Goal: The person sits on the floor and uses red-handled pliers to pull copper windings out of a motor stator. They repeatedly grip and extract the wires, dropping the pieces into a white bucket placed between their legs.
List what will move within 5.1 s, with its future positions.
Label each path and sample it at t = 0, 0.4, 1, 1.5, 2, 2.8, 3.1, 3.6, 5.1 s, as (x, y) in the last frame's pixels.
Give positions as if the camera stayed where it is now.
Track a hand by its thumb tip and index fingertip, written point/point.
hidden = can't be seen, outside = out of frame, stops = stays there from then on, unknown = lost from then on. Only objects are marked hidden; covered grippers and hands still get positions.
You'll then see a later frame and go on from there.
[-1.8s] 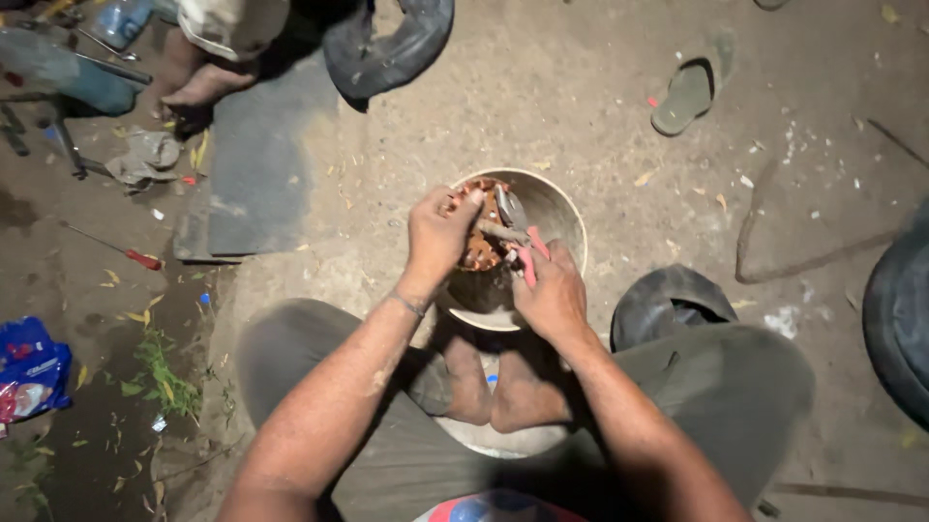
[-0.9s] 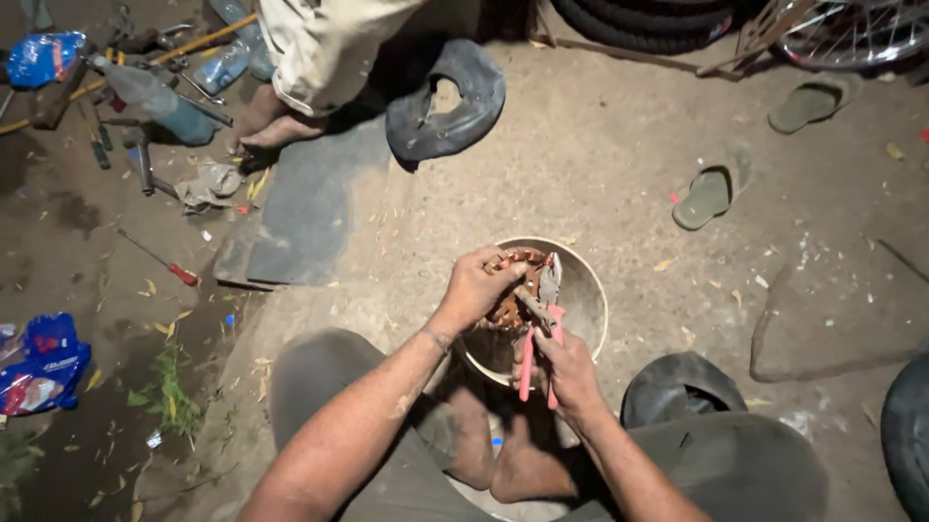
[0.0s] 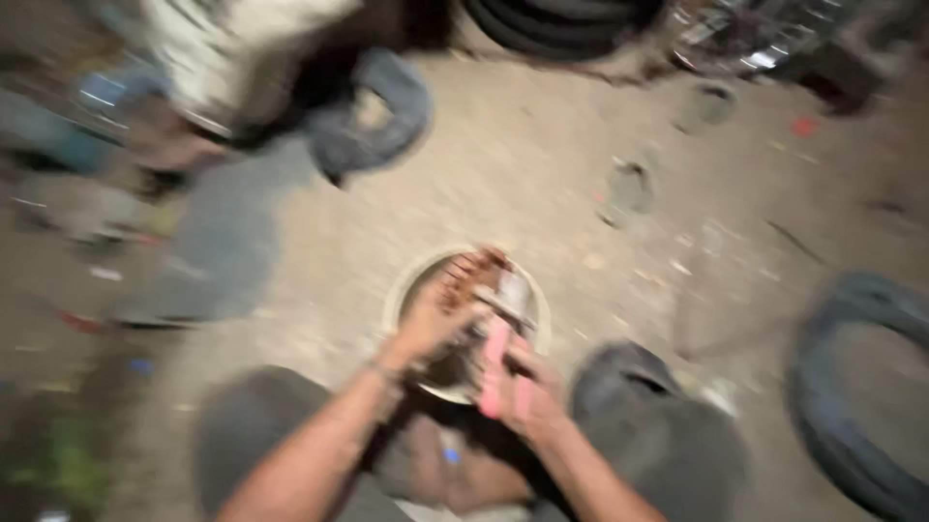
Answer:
motor stator with copper windings and shaft: (476, 284) (462, 287) (454, 282) (453, 274) (450, 285) (439, 281) (443, 287) (444, 282) (446, 265)
red-handled pliers: (505, 336) (492, 332) (498, 316) (500, 313) (492, 321) (506, 303) (507, 305) (495, 316) (484, 342)
left hand: (495, 308)/(492, 256) (474, 286)/(467, 257) (453, 276)/(463, 274) (457, 274)/(464, 264) (461, 279)/(465, 271) (432, 286)/(441, 273) (443, 290)/(452, 276) (425, 258)/(450, 252) (456, 267)/(468, 262)
right hand: (513, 348)/(493, 329) (471, 353)/(480, 357) (479, 344)/(495, 343) (486, 333)/(485, 340) (475, 341)/(490, 344) (500, 336)/(509, 305) (497, 333)/(511, 307) (491, 342)/(508, 323) (475, 383)/(472, 381)

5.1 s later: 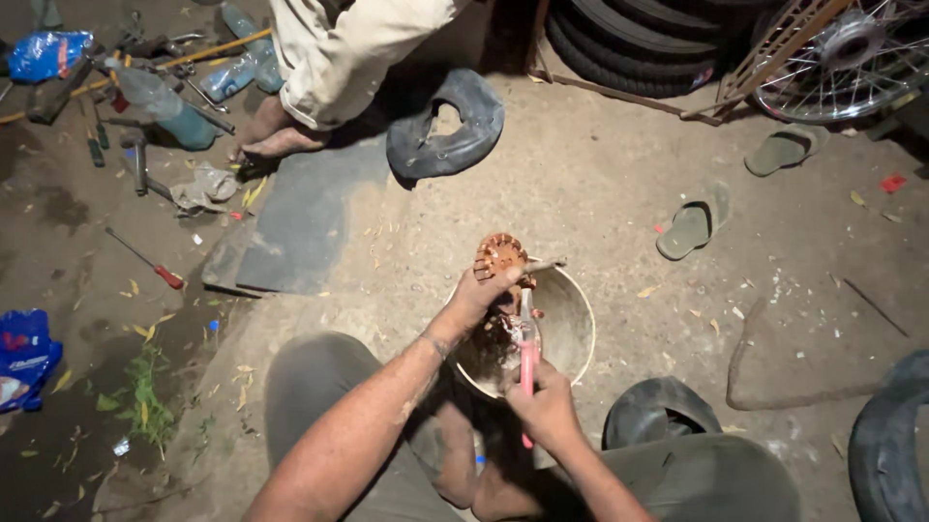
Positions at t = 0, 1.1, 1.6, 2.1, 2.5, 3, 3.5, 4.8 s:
motor stator with copper windings and shaft: (502, 270) (522, 298) (533, 298) (515, 276) (509, 278) (506, 271) (517, 287) (510, 277)
red-handled pliers: (528, 348) (531, 387) (550, 377) (550, 354) (537, 354) (550, 349) (524, 368) (537, 367)
left hand: (512, 272)/(523, 271) (505, 300)/(535, 287) (506, 301)/(543, 304) (511, 286)/(525, 285) (514, 291)/(526, 271) (498, 273)/(507, 283) (511, 290)/(525, 302) (521, 291)/(529, 284)
right hand: (514, 386)/(511, 383) (528, 451)/(520, 422) (577, 449)/(564, 442) (538, 397)/(524, 365) (527, 387)/(535, 373) (549, 372)/(526, 357) (525, 397)/(500, 386) (545, 417)/(512, 380)

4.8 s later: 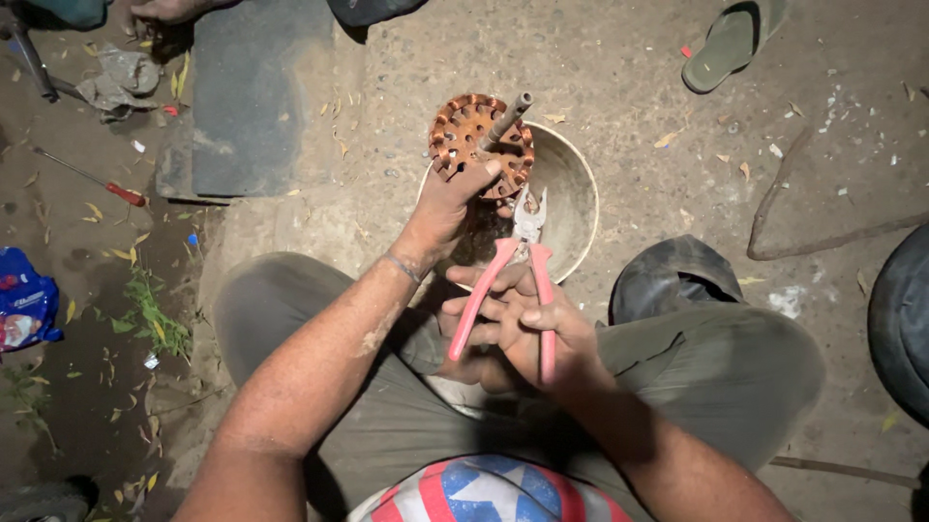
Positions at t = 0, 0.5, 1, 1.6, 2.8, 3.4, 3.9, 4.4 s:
red-handled pliers: (518, 261) (530, 250) (537, 252) (531, 230) (527, 210) (520, 229) (529, 247) (522, 244)
left hand: (496, 164)/(507, 152) (510, 191)/(515, 142) (525, 213)/(524, 151) (462, 154)/(486, 115) (471, 168)/(479, 149) (457, 146)/(471, 122) (451, 150)/(469, 109) (459, 152)/(477, 117)
right hand: (529, 319)/(489, 279) (549, 312)/(496, 268) (553, 271)/(539, 298) (538, 266)/(506, 249) (523, 236)/(546, 206) (501, 268)/(490, 271) (537, 307)/(486, 243) (504, 286)/(491, 280)

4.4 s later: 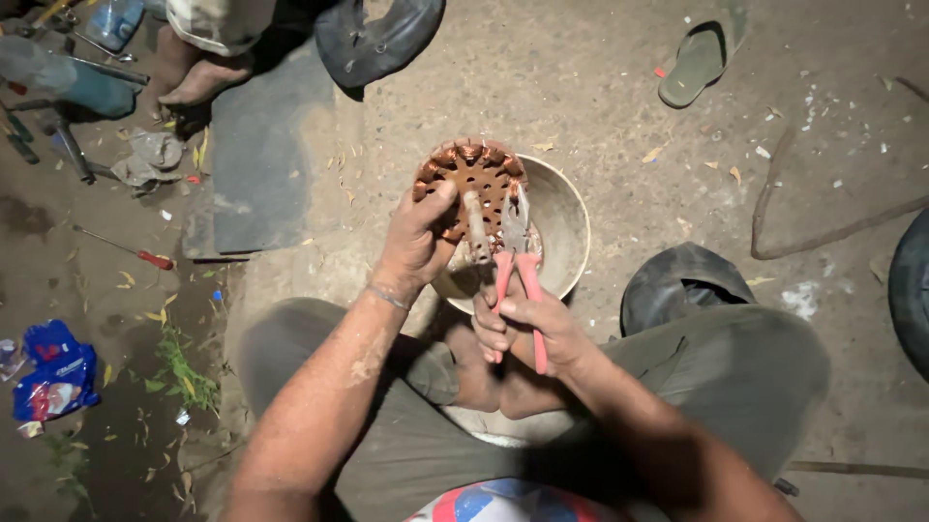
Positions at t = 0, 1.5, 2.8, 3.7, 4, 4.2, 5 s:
motor stator with copper windings and shaft: (469, 190) (465, 186) (455, 179) (483, 177) (462, 171) (459, 171) (473, 210)
red-handled pliers: (517, 265) (517, 253) (536, 224) (536, 241) (520, 248) (537, 220) (505, 306)
left hand: (450, 188)/(465, 155) (458, 170)/(464, 160) (431, 157)/(455, 152) (441, 158)/(477, 160) (452, 158)/(472, 150) (458, 169)/(471, 159) (466, 205)/(488, 195)
right hand: (504, 306)/(492, 302) (497, 279)/(506, 281) (522, 254)/(539, 214) (512, 270)/(519, 250) (511, 278)/(519, 250) (545, 248)/(554, 206) (511, 343)/(496, 348)

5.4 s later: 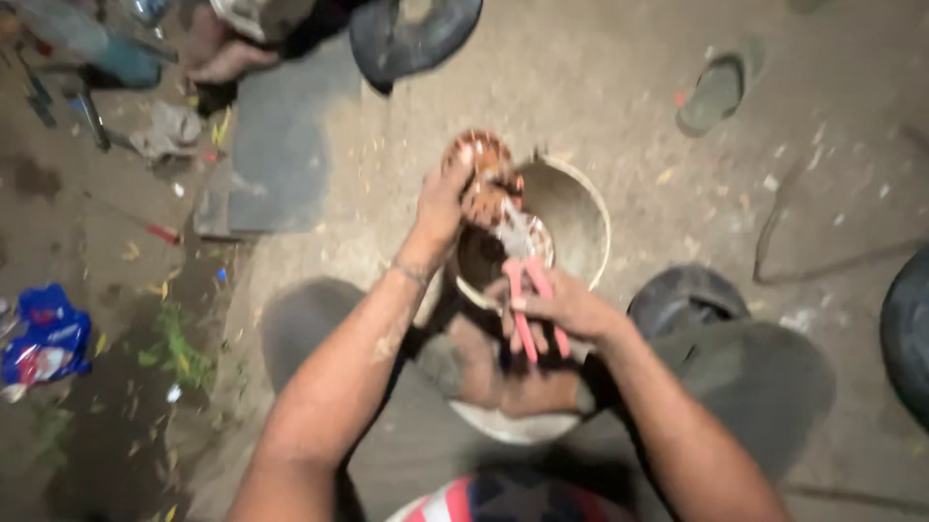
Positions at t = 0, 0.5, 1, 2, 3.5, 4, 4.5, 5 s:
motor stator with copper windings and shaft: (483, 177) (482, 184) (487, 187) (510, 183) (491, 192) (507, 201) (505, 214) (503, 213)
red-handled pliers: (525, 271) (532, 255) (520, 262) (520, 280) (521, 280) (500, 305) (496, 311) (500, 303)
left hand: (464, 153)/(488, 150) (479, 163)/(496, 170) (488, 171)/(494, 158) (525, 191)/(519, 165) (477, 187)/(496, 182) (494, 196)/(524, 201) (499, 206)/(521, 213) (501, 202)/(518, 208)
right hand: (517, 301)/(498, 291) (540, 286)/(550, 237) (521, 298)/(529, 270) (500, 313)/(508, 295) (536, 309)/(473, 287) (524, 345)/(445, 338) (507, 351)/(445, 356) (510, 339)/(446, 335)

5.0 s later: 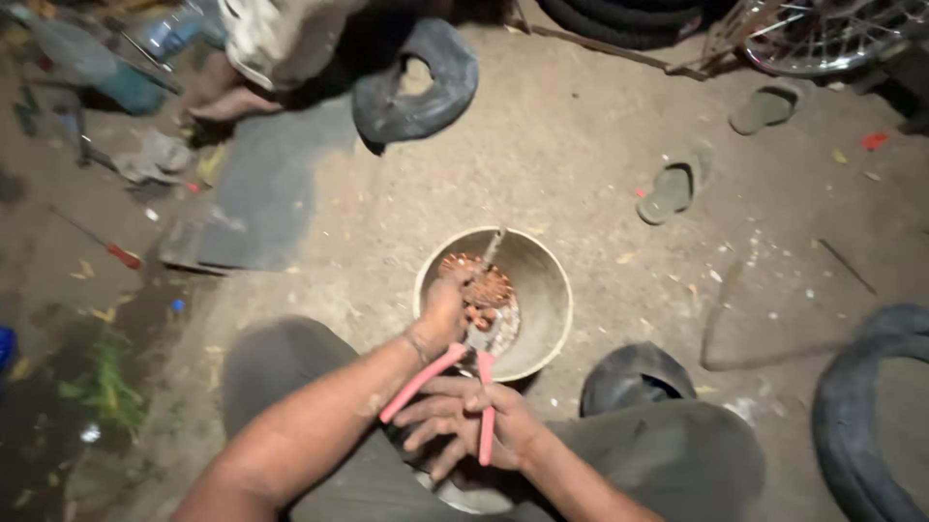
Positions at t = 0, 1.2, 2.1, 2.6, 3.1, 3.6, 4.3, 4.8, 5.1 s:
motor stator with copper windings and shaft: (475, 280) (477, 255) (466, 231) (465, 219) (469, 219) (486, 230) (484, 239) (478, 240) (474, 252)
red-handled pliers: (463, 368) (465, 373) (529, 303) (507, 311) (492, 317) (501, 312) (494, 321) (502, 335) (499, 343)
left hand: (474, 269)/(489, 277) (463, 244)/(480, 245) (446, 229)/(461, 226) (454, 229)/(475, 219) (460, 241)/(472, 219) (475, 249)/(488, 233) (461, 237)/(486, 228) (440, 226)/(475, 214) (452, 241)/(470, 211)
right hand: (469, 406)/(407, 396) (469, 422)/(429, 376) (500, 345)/(510, 335) (489, 372)/(478, 326) (494, 375)/(464, 332) (498, 357)/(464, 340) (468, 351)/(462, 350) (484, 379)/(474, 372) (490, 393)/(479, 386)

